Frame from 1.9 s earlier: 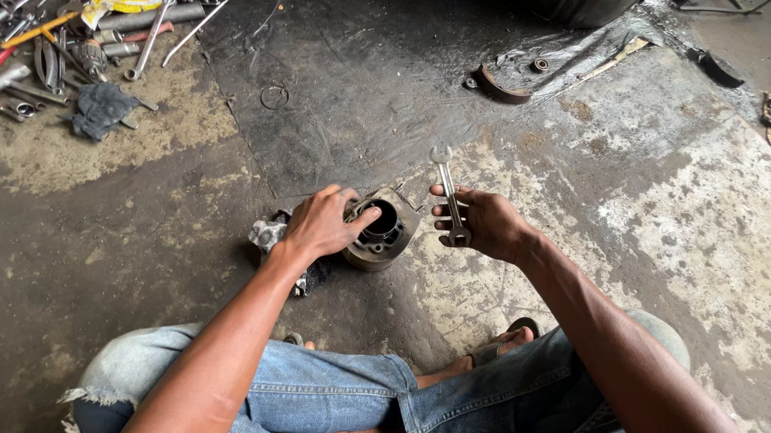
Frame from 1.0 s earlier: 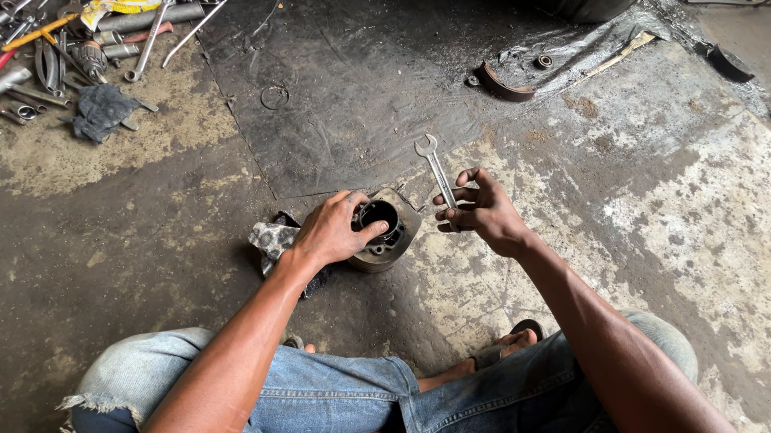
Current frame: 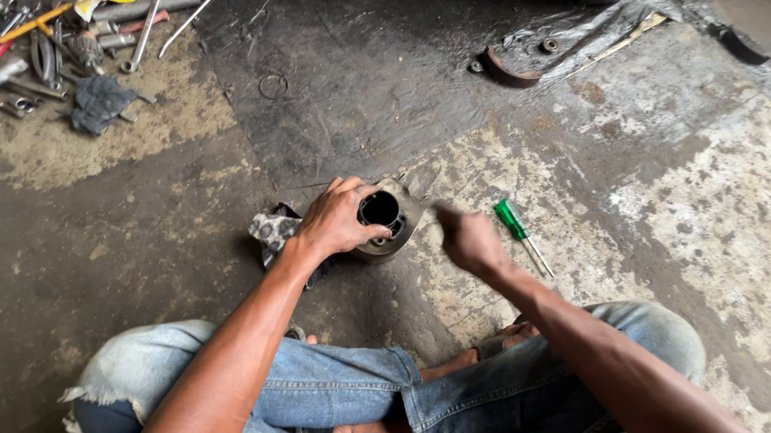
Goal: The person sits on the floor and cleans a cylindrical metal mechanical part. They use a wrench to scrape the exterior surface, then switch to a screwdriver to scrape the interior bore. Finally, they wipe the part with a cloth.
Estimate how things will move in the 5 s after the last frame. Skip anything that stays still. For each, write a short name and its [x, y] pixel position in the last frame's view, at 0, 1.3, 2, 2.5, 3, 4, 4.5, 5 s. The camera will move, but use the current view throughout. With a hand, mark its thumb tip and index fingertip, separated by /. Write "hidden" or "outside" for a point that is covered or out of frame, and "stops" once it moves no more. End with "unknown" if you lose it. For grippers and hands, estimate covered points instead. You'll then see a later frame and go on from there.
silver open-ended wrench: [441, 209] [423, 221] [419, 250] [421, 250] [443, 227] [451, 216] [449, 215] [426, 228]
right hand: [442, 213]/[427, 204] [438, 231]/[440, 243] [431, 262]/[422, 260] [430, 258]/[421, 256] [462, 237]/[449, 240] [456, 210]/[441, 216] [456, 217]/[443, 215] [437, 236]/[425, 229]

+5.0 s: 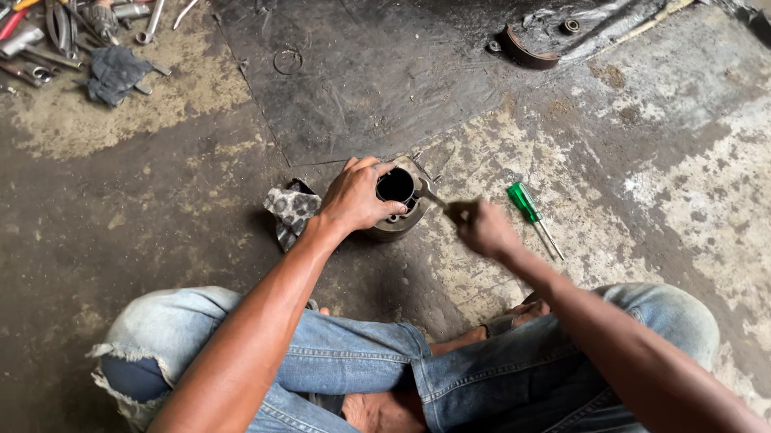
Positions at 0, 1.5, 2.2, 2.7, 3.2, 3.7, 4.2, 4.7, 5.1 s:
silver open-ended wrench: [443, 206] [451, 205] [475, 169] [444, 205] [470, 203] [459, 204] [451, 213] [475, 192] [454, 181]
left hand: [402, 215]/[390, 166] [399, 214]/[385, 167] [404, 215]/[386, 170] [405, 215]/[388, 169] [410, 208]/[371, 188] [407, 206]/[370, 194] [405, 179]/[380, 181] [399, 207]/[371, 193] [371, 189]/[391, 154]
right hand: [455, 214]/[442, 207] [457, 212]/[442, 203] [480, 189]/[471, 184] [451, 213]/[444, 207] [474, 207]/[466, 205] [475, 211]/[460, 216] [466, 219]/[457, 222] [490, 201]/[483, 200] [461, 191]/[457, 190]

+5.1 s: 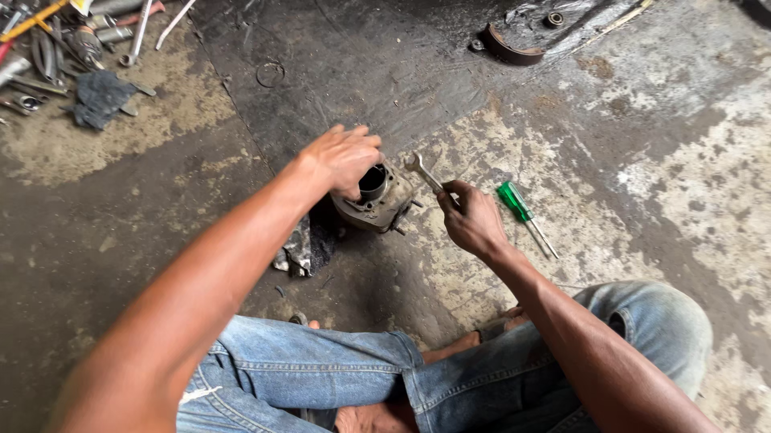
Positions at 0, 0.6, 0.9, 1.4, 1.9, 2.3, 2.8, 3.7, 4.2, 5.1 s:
metal engine cylinder block: [375, 196] [374, 191] [375, 192] [379, 189] [379, 190] [379, 191] [378, 192] [377, 204] [388, 209] [383, 220]
silver open-ended wrench: [435, 184] [423, 153] [421, 163] [449, 169] [456, 146] [462, 162] [468, 137] [468, 226] stops
green-handled screwdriver: [526, 218] [526, 218] [526, 218] [526, 218] [526, 218] [526, 218] [526, 218] [498, 159] [456, 139] [436, 155]
left hand: [353, 198]/[371, 161] [379, 197]/[352, 176] [377, 194]/[351, 172] [375, 196]/[367, 167] [377, 199]/[367, 167] [376, 203]/[375, 162] [352, 194]/[378, 165] [400, 149]/[386, 179] [420, 151]/[400, 175] [403, 160]/[389, 184]
right hand: [442, 194]/[440, 193] [435, 177]/[430, 165] [438, 190]/[432, 178] [458, 192]/[448, 192] [462, 167]/[456, 167] [453, 158]/[440, 154] [467, 165]/[454, 152] [491, 153]/[502, 155] [493, 100]/[486, 112] [465, 121]/[463, 137]

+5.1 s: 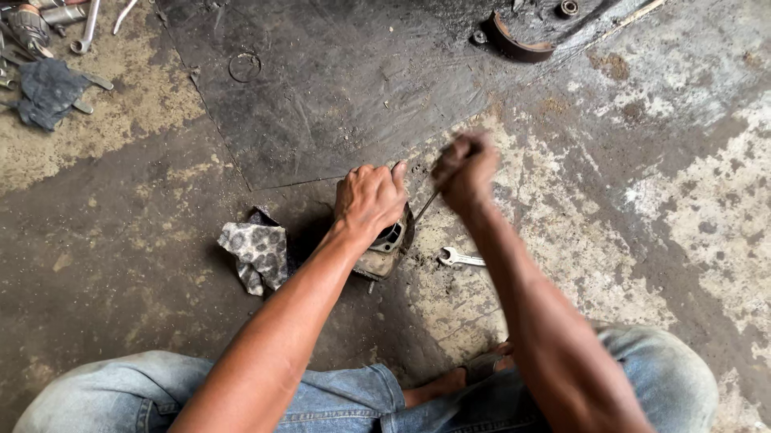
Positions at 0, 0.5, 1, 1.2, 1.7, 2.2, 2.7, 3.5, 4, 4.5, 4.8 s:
green-handled screwdriver: [442, 186] [447, 184] [456, 178] [444, 181] [475, 183] [445, 167] [435, 171] [431, 177] [433, 193] [424, 193] [432, 192]
left hand: [403, 171]/[387, 197] [401, 171]/[385, 197] [394, 171]/[383, 199] [395, 165]/[385, 191] [394, 168]/[382, 196] [396, 168]/[384, 198] [400, 175]/[385, 203] [404, 169]/[389, 199] [404, 168]/[388, 201] [403, 160]/[391, 181] [402, 162]/[386, 187]
right hand: [478, 132]/[475, 154] [471, 139]/[467, 154] [495, 128]/[480, 142] [490, 127]/[465, 149] [521, 147]/[497, 164] [488, 116]/[460, 142] [467, 113]/[447, 141] [462, 112]/[451, 145] [466, 124]/[452, 159] [460, 138]/[448, 168] [477, 135]/[463, 159]

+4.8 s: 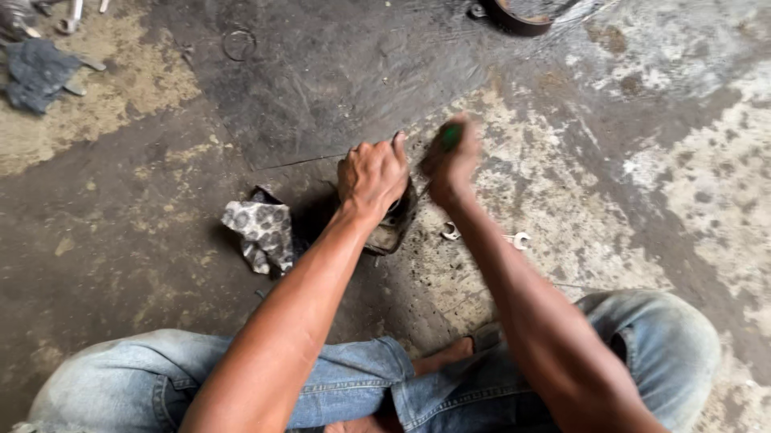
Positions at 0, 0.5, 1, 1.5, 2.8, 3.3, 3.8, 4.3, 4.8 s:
green-handled screwdriver: [436, 162] [438, 169] [451, 176] [457, 177] [435, 180] [441, 180] [468, 161] [441, 177] [455, 158]
left hand: [402, 137]/[386, 163] [402, 138]/[387, 170] [400, 139]/[394, 150] [396, 140]/[388, 167] [401, 139]/[389, 174] [400, 143]/[389, 178] [412, 140]/[400, 167] [400, 139]/[394, 177] [406, 137]/[397, 167]
right hand: [477, 109]/[463, 134] [474, 109]/[460, 136] [492, 126]/[474, 147] [503, 133]/[482, 153] [458, 127]/[448, 153] [473, 126]/[455, 151] [523, 101]/[498, 127] [486, 113]/[459, 127] [510, 94]/[482, 122]

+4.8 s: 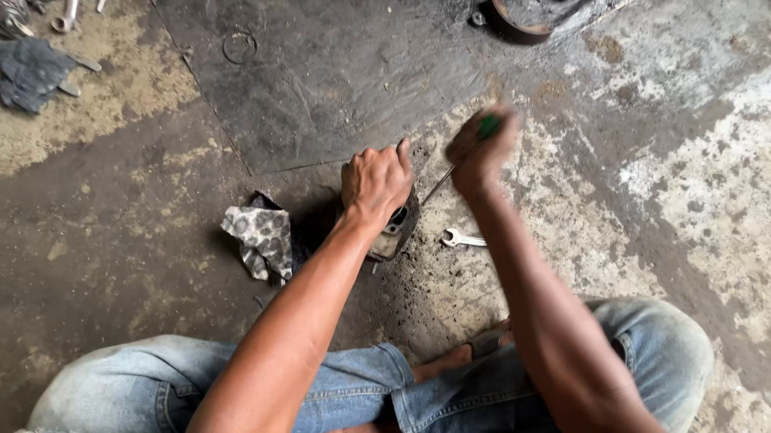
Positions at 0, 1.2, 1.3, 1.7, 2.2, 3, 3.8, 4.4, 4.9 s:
green-handled screwdriver: [455, 166] [432, 154] [441, 140] [452, 148] [459, 150] [448, 178] [463, 175] [457, 177] [468, 175]
right hand: [509, 104]/[482, 131] [457, 88]/[446, 119] [477, 73]/[461, 106] [505, 85]/[475, 111] [514, 93]/[492, 119] [485, 126]/[472, 155] [513, 141]/[496, 154] [504, 136]/[490, 150] [515, 140]/[499, 154]

